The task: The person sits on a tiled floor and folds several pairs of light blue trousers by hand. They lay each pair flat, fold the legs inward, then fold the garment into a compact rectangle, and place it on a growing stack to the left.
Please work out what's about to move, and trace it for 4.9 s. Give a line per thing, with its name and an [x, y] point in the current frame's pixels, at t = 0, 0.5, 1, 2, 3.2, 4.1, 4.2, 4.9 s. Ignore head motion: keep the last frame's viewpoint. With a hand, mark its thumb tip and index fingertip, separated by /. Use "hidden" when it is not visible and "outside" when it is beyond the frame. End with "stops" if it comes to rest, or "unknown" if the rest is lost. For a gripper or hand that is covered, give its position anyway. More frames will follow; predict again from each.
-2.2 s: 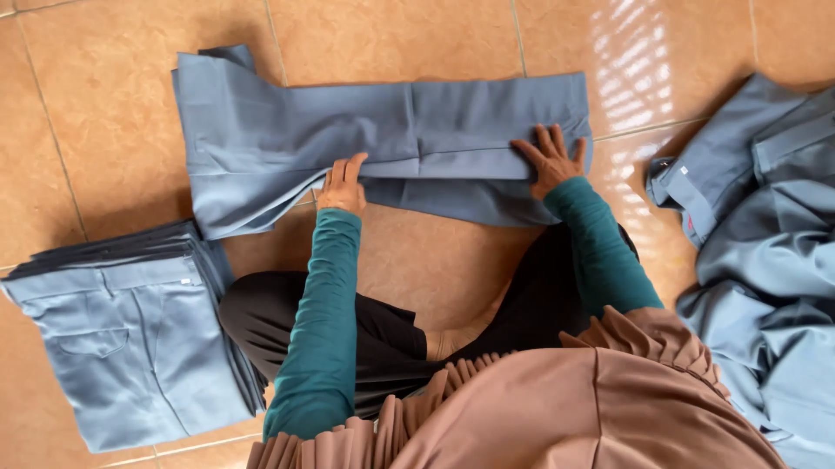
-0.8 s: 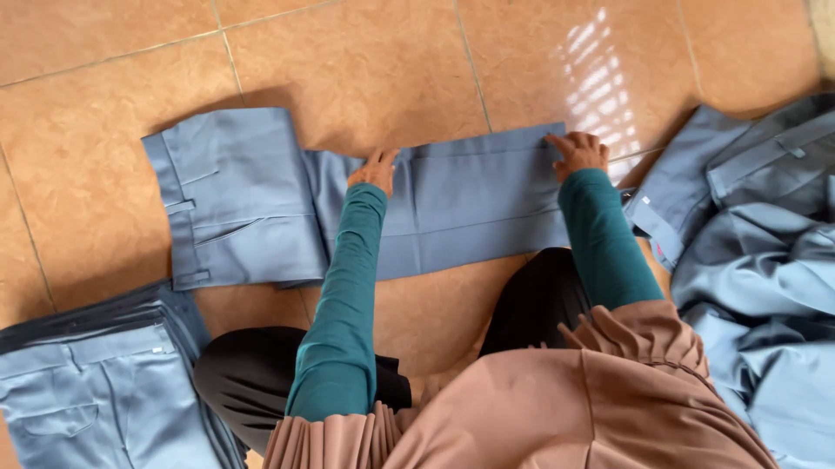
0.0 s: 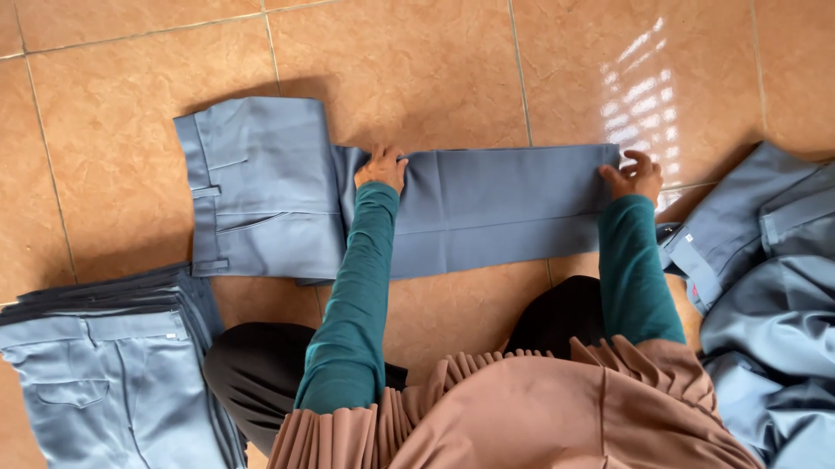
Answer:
light blue trousers: [398, 211] [413, 208] [449, 206] [411, 194] [420, 185] [408, 227] [404, 231] [386, 220]
left hand: [406, 160]/[398, 157] [429, 179]/[424, 157] [543, 216]/[531, 194] [452, 192]/[435, 167] [475, 216]/[462, 185] [419, 255]/[421, 234] [341, 233]/[350, 222] [368, 245]/[351, 219]
right hand: [603, 167]/[625, 157] [618, 184]/[632, 186] [764, 198]/[771, 187] [499, 186]/[504, 173] [588, 218]/[619, 199] [420, 249]/[430, 212] [372, 270]/[382, 223] [386, 247]/[378, 230]

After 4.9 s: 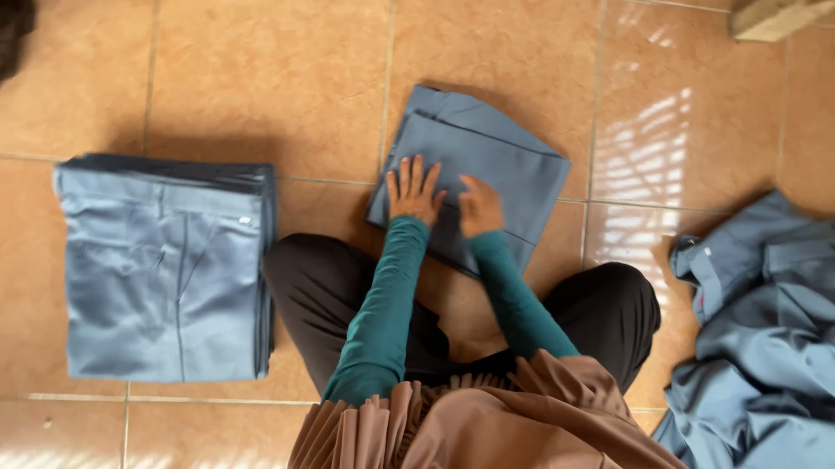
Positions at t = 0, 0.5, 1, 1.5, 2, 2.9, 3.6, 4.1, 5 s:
light blue trousers: [470, 172] [469, 187] [474, 182] [468, 188] [435, 200] [466, 183] [476, 190] [481, 193] [484, 193]
left hand: [442, 194]/[436, 164] [445, 192]/[442, 166] [442, 191]/[438, 168] [416, 211]/[380, 196] [432, 238]/[405, 226] [451, 233]/[436, 242] [498, 238]/[504, 207] [488, 168]/[483, 137] [436, 190]/[397, 171]
right hand: [464, 196]/[463, 178] [544, 183]/[563, 165] [486, 233]/[501, 208] [487, 256]/[508, 216] [502, 273]/[493, 235] [516, 239]/[520, 235] [508, 220]/[521, 197] [518, 176]/[541, 154] [539, 189]/[567, 169]

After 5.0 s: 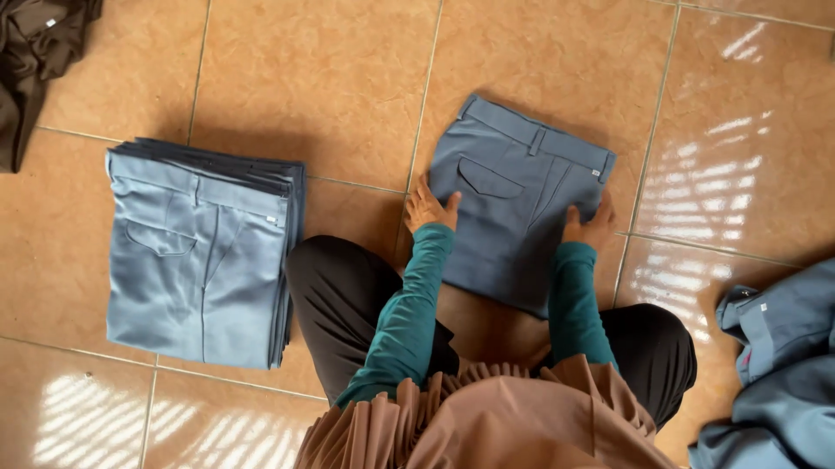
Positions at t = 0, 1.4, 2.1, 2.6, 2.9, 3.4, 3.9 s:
light blue trousers: [511, 202] [235, 217] [227, 250] [209, 259] stops
left hand: [459, 196]/[421, 173] [126, 235]/[101, 232] [167, 234]/[117, 213] [247, 194]/[213, 173] [246, 193]/[213, 173] [242, 194]/[211, 172] [355, 170]/[331, 140]
right hand: [570, 205]/[604, 187] [254, 247]/[280, 212] [280, 228]/[282, 189] [257, 193]/[258, 165] [258, 193]/[259, 166] [245, 195]/[243, 163] [361, 171]/[371, 140]

